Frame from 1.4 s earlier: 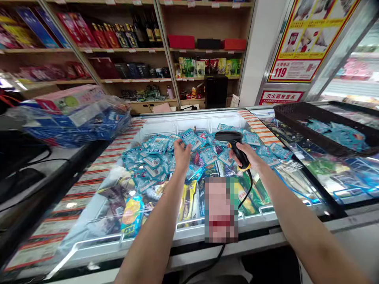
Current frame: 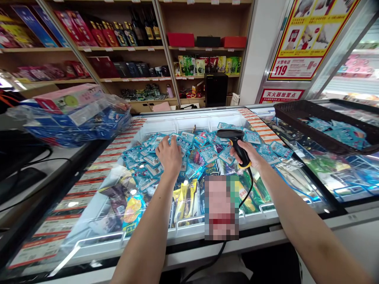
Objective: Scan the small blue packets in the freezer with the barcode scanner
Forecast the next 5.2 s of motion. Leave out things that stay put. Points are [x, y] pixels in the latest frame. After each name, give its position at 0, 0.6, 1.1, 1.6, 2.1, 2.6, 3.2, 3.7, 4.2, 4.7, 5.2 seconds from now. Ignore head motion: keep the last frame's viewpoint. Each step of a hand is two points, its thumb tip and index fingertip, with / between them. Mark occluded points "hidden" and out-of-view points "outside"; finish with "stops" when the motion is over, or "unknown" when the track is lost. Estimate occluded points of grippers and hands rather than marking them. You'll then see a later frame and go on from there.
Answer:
black and yellow barcode scanner: [235, 142] [236, 141] [236, 142] [233, 142] [231, 144] [231, 144] [233, 142] [233, 138] [240, 135] stops
small blue packet: hidden [207, 153] [207, 153] [192, 142] [192, 141] [192, 140] [190, 140] hidden hidden hidden hidden
left hand: [179, 146]/[176, 136] [191, 147]/[194, 149] [209, 155]/[199, 148] [193, 145]/[186, 137] [192, 144]/[184, 135] [191, 144]/[183, 136] [190, 144]/[179, 133] [188, 146]/[186, 134] [205, 145]/[205, 139] [217, 135]/[209, 130] [213, 135]/[209, 129]
right hand: [239, 141]/[231, 147] [240, 140]/[233, 146] [241, 140]/[232, 146] [238, 142]/[230, 148] [235, 145]/[231, 151] [235, 146]/[231, 151] [239, 140]/[230, 146] [238, 138]/[230, 140] [244, 134]/[237, 137] stops

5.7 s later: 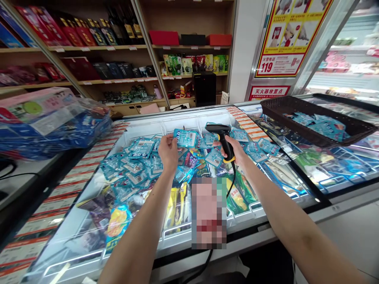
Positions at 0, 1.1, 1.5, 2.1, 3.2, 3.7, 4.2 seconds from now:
black and yellow barcode scanner: [223, 137] [209, 148] [209, 148] [221, 139] [223, 138] [216, 143] [215, 144]
small blue packet: [185, 138] [176, 145] [177, 145] hidden hidden hidden hidden
small blue packet: hidden hidden hidden hidden [189, 141] [179, 140] [178, 140]
left hand: [177, 139]/[175, 136] [172, 147]/[171, 141] [173, 147]/[171, 139] [162, 150]/[161, 140] [188, 149]/[183, 145] [181, 148]/[177, 144] [179, 148]/[175, 143]
right hand: [226, 135]/[220, 142] [212, 151]/[210, 157] [212, 152]/[210, 158] [223, 139]/[219, 146] [225, 138]/[220, 142] [220, 144]/[216, 148] [219, 146]/[215, 149]

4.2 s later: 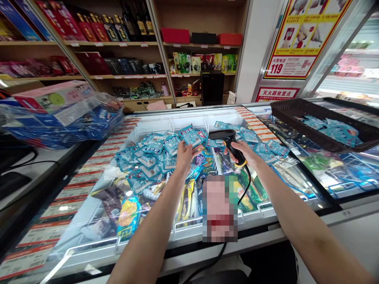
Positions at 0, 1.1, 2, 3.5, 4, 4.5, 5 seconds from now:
black and yellow barcode scanner: [228, 142] [228, 142] [234, 138] [234, 137] [233, 138] [231, 140] [227, 142]
small blue packet: hidden hidden hidden hidden [199, 141] [190, 138] [193, 137]
left hand: [192, 144]/[188, 140] [187, 140]/[184, 138] [189, 139]/[188, 135] [216, 148]/[207, 135] [198, 144]/[193, 138] [191, 143]/[184, 137] [192, 143]/[187, 137]
right hand: [232, 144]/[227, 147] [232, 143]/[228, 148] [238, 138]/[231, 143] [238, 137]/[232, 147] [238, 137]/[232, 145] [235, 140]/[231, 148] [231, 145]/[228, 150]

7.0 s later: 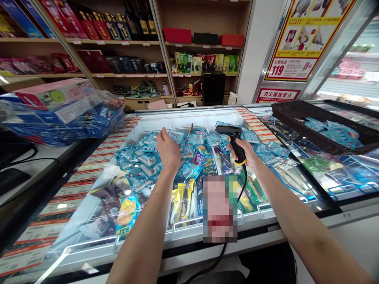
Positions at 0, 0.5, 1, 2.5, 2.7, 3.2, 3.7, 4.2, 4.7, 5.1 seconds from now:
black and yellow barcode scanner: [233, 138] [234, 138] [235, 136] [227, 142] [227, 142] [227, 142] [239, 135] [247, 133] [255, 130] [259, 130]
left hand: [173, 142]/[166, 127] [186, 140]/[185, 134] [212, 135]/[210, 132] [187, 143]/[186, 133] [187, 143]/[186, 132] [187, 143]/[187, 132] [190, 145]/[188, 131] [187, 145]/[190, 136] [196, 145]/[186, 133] [202, 140]/[198, 131]
right hand: [237, 139]/[230, 145] [237, 138]/[232, 147] [238, 136]/[232, 145] [231, 144]/[227, 148] [231, 144]/[226, 147] [231, 144]/[226, 148] [242, 135]/[236, 140] [249, 132]/[244, 136] [257, 130]/[253, 134] [262, 129]/[256, 130]

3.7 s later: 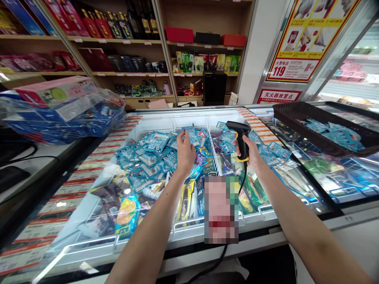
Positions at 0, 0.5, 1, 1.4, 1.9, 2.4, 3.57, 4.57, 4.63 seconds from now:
black and yellow barcode scanner: [240, 136] [249, 133] [257, 131] [261, 131] [265, 130] [253, 133] [246, 133] [231, 142] [231, 142]
small blue packet: hidden hidden hidden hidden hidden hidden [201, 133] [190, 133] [190, 133]
left hand: [191, 145]/[189, 130] [189, 145]/[192, 136] [197, 145]/[188, 133] [204, 140]/[199, 131] [231, 126]/[227, 121] [232, 137]/[229, 133] [202, 140]/[197, 135] [194, 140]/[188, 136] [194, 140]/[189, 136]
right hand: [244, 136]/[237, 141] [251, 132]/[246, 137] [260, 131]/[254, 135] [264, 129]/[257, 131] [266, 128]/[262, 131] [254, 130]/[251, 134] [248, 132]/[242, 135] [236, 142]/[231, 149] [236, 142]/[231, 149]

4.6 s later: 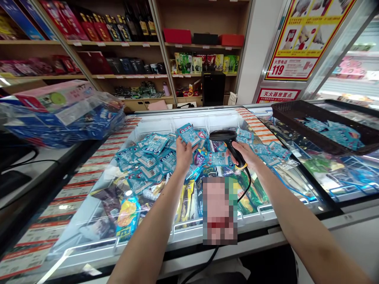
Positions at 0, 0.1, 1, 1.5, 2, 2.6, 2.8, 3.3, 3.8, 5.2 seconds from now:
black and yellow barcode scanner: [229, 143] [229, 143] [225, 145] [228, 142] [234, 139] [236, 138] [235, 138] [236, 138] [228, 142] [224, 143]
small blue packet: [188, 135] [188, 135] [188, 134] [169, 126] [163, 139] stops
small blue packet: [219, 159] [219, 159] [219, 159] [219, 159] [219, 159] [219, 159] [219, 159] [196, 139] [190, 137] [194, 137]
left hand: [192, 141]/[187, 138] [192, 141]/[187, 138] [192, 143]/[186, 135] [176, 135]/[172, 131] [168, 141]/[152, 133] [216, 162]/[214, 149] [215, 163]/[212, 149] [196, 144]/[190, 140] [191, 144]/[186, 139] [194, 146]/[189, 138]
right hand: [234, 143]/[229, 150] [234, 143]/[229, 150] [231, 146]/[226, 153] [234, 143]/[229, 152] [237, 139]/[232, 146] [238, 138]/[232, 142] [238, 139]/[232, 142] [237, 139]/[234, 145] [233, 144]/[228, 149] [228, 145]/[223, 152]

